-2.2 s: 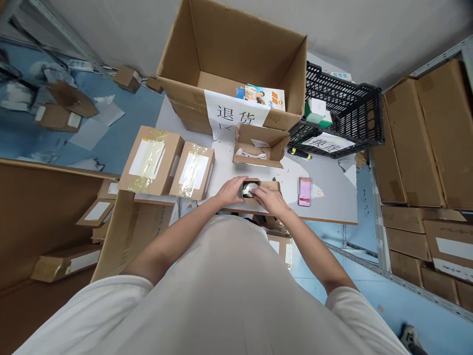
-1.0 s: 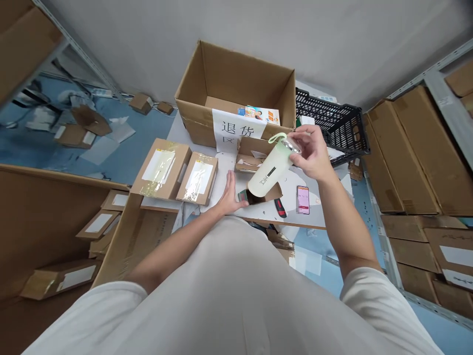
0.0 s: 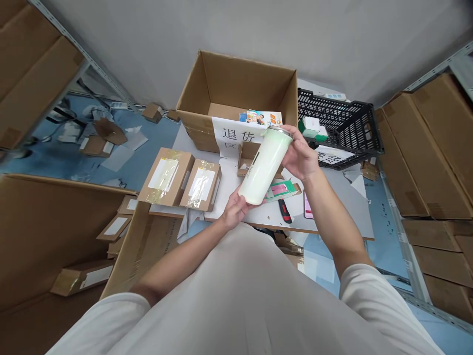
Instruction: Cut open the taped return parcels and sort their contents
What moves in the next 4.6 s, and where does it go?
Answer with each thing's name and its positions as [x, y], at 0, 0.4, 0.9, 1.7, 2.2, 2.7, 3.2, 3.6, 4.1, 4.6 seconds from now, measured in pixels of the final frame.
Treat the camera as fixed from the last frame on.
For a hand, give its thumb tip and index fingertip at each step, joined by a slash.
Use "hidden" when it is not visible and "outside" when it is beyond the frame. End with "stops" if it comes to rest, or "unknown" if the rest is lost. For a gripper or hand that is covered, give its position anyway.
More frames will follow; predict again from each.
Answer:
pale green water bottle: [265, 166] [272, 173] [266, 170] [253, 179] [252, 180] [255, 184] [303, 183] [329, 214] [284, 196] [256, 203]
green and pink product box: [278, 189] [278, 189] [278, 189] [278, 189] [278, 189] [278, 189] [265, 195] [278, 191] [249, 202] [248, 205]
left hand: [246, 196]/[255, 183] [254, 198]/[260, 190] [251, 197]/[250, 188] [239, 209]/[236, 194] [229, 202]/[239, 195] [226, 200]/[246, 203] [266, 205]/[264, 193] [273, 201]/[277, 183] [242, 211]/[245, 195] [238, 213]/[241, 197]
right hand: [283, 145]/[274, 127] [289, 152]/[279, 136] [288, 154]/[278, 136] [268, 160]/[271, 148] [267, 157]/[267, 150] [280, 169]/[273, 153] [324, 182]/[330, 165] [342, 223]/[362, 217] [303, 212]/[327, 188] [259, 217]/[272, 189]

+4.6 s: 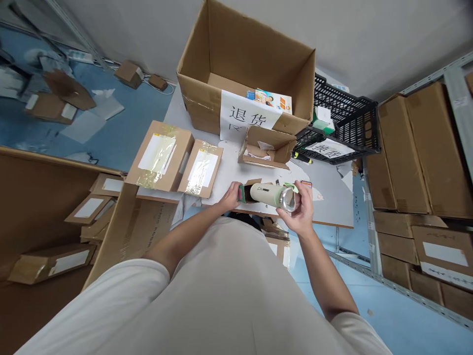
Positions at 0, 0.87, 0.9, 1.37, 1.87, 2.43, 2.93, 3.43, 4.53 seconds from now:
pale green water bottle: [273, 195] [247, 191] [246, 191] [246, 188] hidden hidden hidden hidden hidden
green and pink product box: [246, 193] [245, 195] [245, 195] [245, 192] [251, 189] [242, 191] [243, 191] [374, 157] [334, 129]
left hand: [239, 202]/[243, 186] [242, 201]/[241, 188] [242, 201]/[241, 188] [247, 201]/[244, 182] [250, 197]/[248, 183] [248, 200]/[243, 176] [246, 200]/[237, 174] [241, 189]/[235, 182] [237, 202]/[231, 196]
right hand: [275, 210]/[293, 182] [246, 198]/[252, 185] [247, 198]/[252, 185] [247, 199]/[250, 184] [276, 186]/[275, 174] [242, 203]/[242, 182] unknown

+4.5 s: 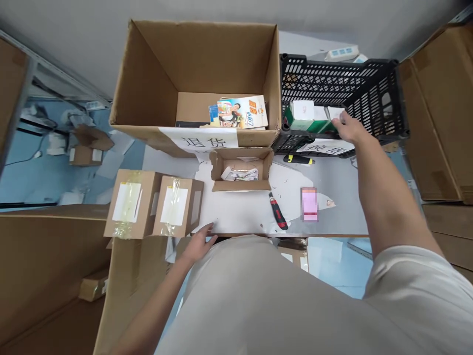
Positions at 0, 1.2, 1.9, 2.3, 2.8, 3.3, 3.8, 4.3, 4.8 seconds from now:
green and pink product box: [330, 119] [319, 120] stops
opened cardboard shipping box: [241, 170] [230, 204] [239, 202] [253, 205] [315, 264] [326, 315] hidden hidden hidden
small taped cardboard parcel: [177, 207] [177, 207] [177, 207] [177, 207] [177, 207] [177, 207] [177, 207] [177, 204] [221, 209]
left hand: [215, 236]/[214, 225] [219, 225]/[206, 198] [222, 225]/[213, 211] [236, 235]/[221, 216] [277, 277]/[279, 249] [292, 299]/[304, 283] [240, 250]/[237, 234] [159, 235]/[170, 232] [195, 231]/[189, 209]
right hand: [332, 120]/[342, 115] [245, 229]/[261, 207] [251, 229]/[265, 215] [265, 241]/[286, 223] [330, 321]/[330, 302] outside/[343, 354] [300, 242]/[301, 232] [180, 188]/[185, 175] [242, 213]/[247, 208]

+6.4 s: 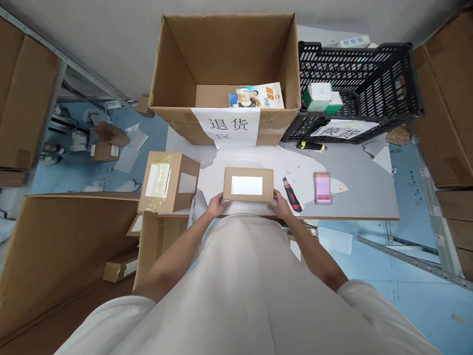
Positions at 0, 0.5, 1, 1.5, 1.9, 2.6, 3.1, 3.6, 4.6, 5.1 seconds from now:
red and black utility knife: [292, 195] [292, 195] [292, 195] [292, 195] [292, 195] [286, 185] [297, 181] [248, 179] [262, 183] [296, 185]
left hand: [230, 203]/[228, 193] [228, 190]/[228, 190] [231, 202]/[231, 193] [229, 185]/[231, 184] [231, 200]/[230, 190] [235, 189]/[228, 181] [244, 199]/[248, 188] [240, 195]/[247, 191] stops
right hand: [269, 206]/[271, 190] [275, 188]/[274, 187] [270, 204]/[273, 189] [274, 185]/[272, 191] [271, 204]/[273, 187] [285, 186]/[282, 185] [297, 190]/[298, 178] [262, 187]/[244, 178] [268, 184]/[252, 180] [315, 195]/[297, 184]

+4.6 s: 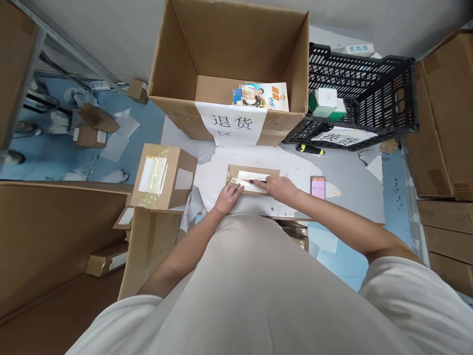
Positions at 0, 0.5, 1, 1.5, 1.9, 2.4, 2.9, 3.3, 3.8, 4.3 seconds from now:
red and black utility knife: [260, 182] [296, 187] [294, 192] [292, 194] [291, 199] [302, 202] [270, 179] [273, 203] [280, 190] [286, 184]
left hand: [237, 192]/[245, 188] [239, 193]/[245, 188] [250, 195]/[249, 166] [249, 194]/[248, 166] [249, 194]/[249, 166] [253, 193]/[246, 163] [236, 195]/[234, 181] [237, 169]/[232, 152] [228, 174]/[221, 170] [239, 192]/[237, 168]
right hand: [267, 185]/[251, 180] [312, 198]/[295, 187] [294, 198]/[293, 187] [292, 203]/[290, 191] [292, 211]/[291, 197] [297, 211]/[298, 203] [268, 182]/[266, 180] [272, 202]/[271, 202] [280, 191]/[277, 190] [285, 189]/[284, 182]

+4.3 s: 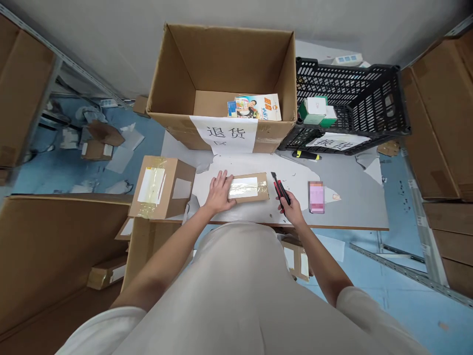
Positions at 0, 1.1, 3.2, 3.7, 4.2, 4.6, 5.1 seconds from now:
red and black utility knife: [281, 191] [281, 196] [271, 202] [274, 191] [231, 194] [235, 195] [277, 199]
left hand: [236, 201]/[233, 177] [242, 204]/[238, 176] [219, 209]/[219, 202] [234, 209]/[238, 201] stops
right hand: [280, 196]/[281, 189] [286, 204]/[281, 191] [271, 209]/[270, 205] [273, 198]/[275, 191] [241, 199]/[229, 191] [244, 199]/[229, 191] [288, 205]/[269, 197]

